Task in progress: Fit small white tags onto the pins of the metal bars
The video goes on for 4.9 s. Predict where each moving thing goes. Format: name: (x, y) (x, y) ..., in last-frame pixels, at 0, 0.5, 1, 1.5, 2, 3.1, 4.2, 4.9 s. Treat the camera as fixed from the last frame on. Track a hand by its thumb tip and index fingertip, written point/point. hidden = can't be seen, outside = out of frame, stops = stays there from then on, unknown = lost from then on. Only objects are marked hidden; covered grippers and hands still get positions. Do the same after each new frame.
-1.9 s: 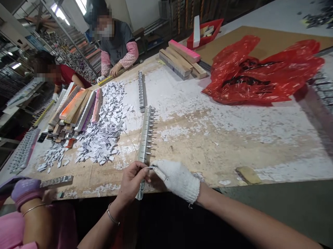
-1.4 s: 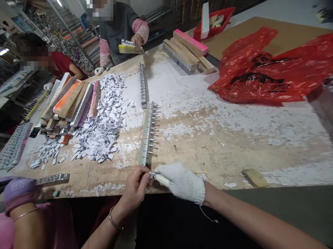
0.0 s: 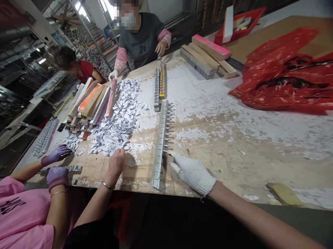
long metal bar with pins: (161, 142) (161, 142) (161, 142) (161, 142) (162, 141) (164, 138) (162, 139) (163, 136)
small white-handled tool: (174, 166) (171, 176) (178, 187) (173, 164) hidden (179, 185) (169, 169) (167, 167)
small white tag: hidden (160, 169) (168, 185) (166, 158) hidden hidden hidden hidden
left hand: (120, 155)/(124, 155) (159, 170)/(159, 168) (166, 178)/(161, 183) (154, 156)/(156, 154) (155, 153)/(158, 157) (164, 174)/(163, 179) (154, 157)/(158, 157) (155, 157)/(158, 157)
right hand: (173, 162)/(168, 153) (165, 171)/(162, 171) (171, 181)/(171, 185) (173, 163)/(174, 166) unknown

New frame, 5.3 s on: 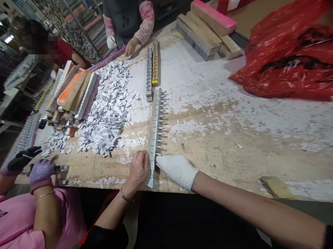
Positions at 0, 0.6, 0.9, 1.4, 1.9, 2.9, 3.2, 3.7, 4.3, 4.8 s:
long metal bar with pins: (155, 136) (154, 134) (154, 134) (154, 134) (154, 134) (154, 134) (154, 134) (154, 134) (154, 134) (154, 127)
small white-handled tool: (159, 163) (173, 175) (167, 180) (174, 200) (166, 177) (164, 166) (159, 169) (160, 173) (177, 197) (163, 169)
small white tag: hidden hidden (158, 174) (161, 197) (158, 169) hidden hidden hidden hidden hidden
small white tag: hidden hidden hidden hidden hidden hidden (114, 148) (147, 162) (164, 191) (156, 161)
left hand: (144, 154)/(147, 155) (137, 159)/(135, 161) (159, 177)/(159, 179) (159, 196)/(155, 194) (142, 163)/(144, 168) (109, 144)/(113, 145) (112, 151)/(113, 149) (138, 164)/(139, 161) (160, 191)/(159, 193) (153, 171)/(147, 165)
right hand: (163, 164)/(162, 164) (168, 173)/(161, 161) (167, 180)/(165, 180) (166, 195)/(170, 200) (170, 176)/(167, 176) (164, 163)/(159, 155) (156, 165)/(151, 156) (157, 168)/(151, 155) (168, 192)/(170, 197) (166, 167)/(166, 168)

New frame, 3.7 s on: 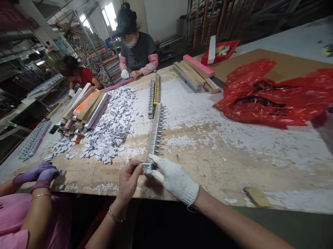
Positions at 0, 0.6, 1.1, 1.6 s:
small white-handled tool: (157, 175) (171, 198) (160, 177) hidden
small white tag: (146, 165) (159, 192) (155, 170) hidden
left hand: (139, 165)/(140, 164) (156, 190)/(155, 194) (151, 177)/(146, 172) (151, 179)/(145, 174)
right hand: (155, 170)/(150, 160) (163, 192)/(165, 200) (164, 176)/(163, 177) (157, 175)/(156, 176)

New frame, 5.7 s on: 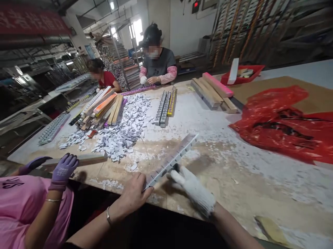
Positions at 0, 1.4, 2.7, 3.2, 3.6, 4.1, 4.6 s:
long slotted metal bar: (168, 164) (158, 178) (151, 179) (152, 181) (152, 184) (147, 182) (147, 182)
small white-handled tool: hidden (179, 195) hidden (176, 163) (181, 166) (190, 170) (185, 168)
left hand: (151, 188)/(146, 187) (172, 183)/(165, 186) (167, 162)/(164, 159) (168, 163)/(165, 160) (169, 163)/(165, 160) (134, 139)/(137, 140) (128, 138)/(131, 138)

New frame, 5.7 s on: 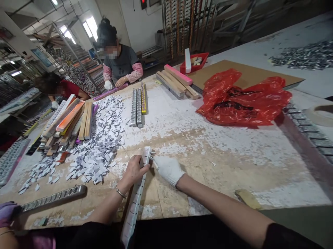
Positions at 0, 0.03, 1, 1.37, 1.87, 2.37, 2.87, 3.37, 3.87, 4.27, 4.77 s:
long slotted metal bar: (137, 194) (137, 193) (139, 195) (135, 201) (135, 196) (134, 199) (135, 198) (138, 199) stops
small white-handled tool: (156, 164) (155, 164) (155, 164) (165, 174) (157, 175) (154, 173) (153, 174) hidden hidden hidden (159, 170)
left hand: (147, 165)/(143, 161) (146, 164)/(143, 162) (146, 166)/(143, 162) (111, 168)/(116, 169) (148, 172)/(143, 166) (143, 172)/(142, 171) (142, 170)/(143, 166) (145, 167)/(143, 167) (146, 167)/(143, 167) (148, 169)/(143, 166) (112, 158)/(112, 157)

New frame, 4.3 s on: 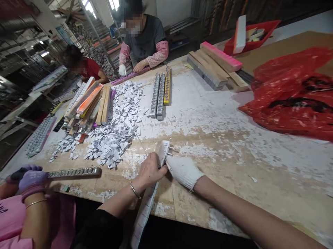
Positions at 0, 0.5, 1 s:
left hand: (163, 164)/(158, 161) (126, 147)/(126, 145) (115, 141)/(115, 140)
right hand: (169, 163)/(170, 163) (174, 165)/(171, 157) (171, 164)/(168, 156)

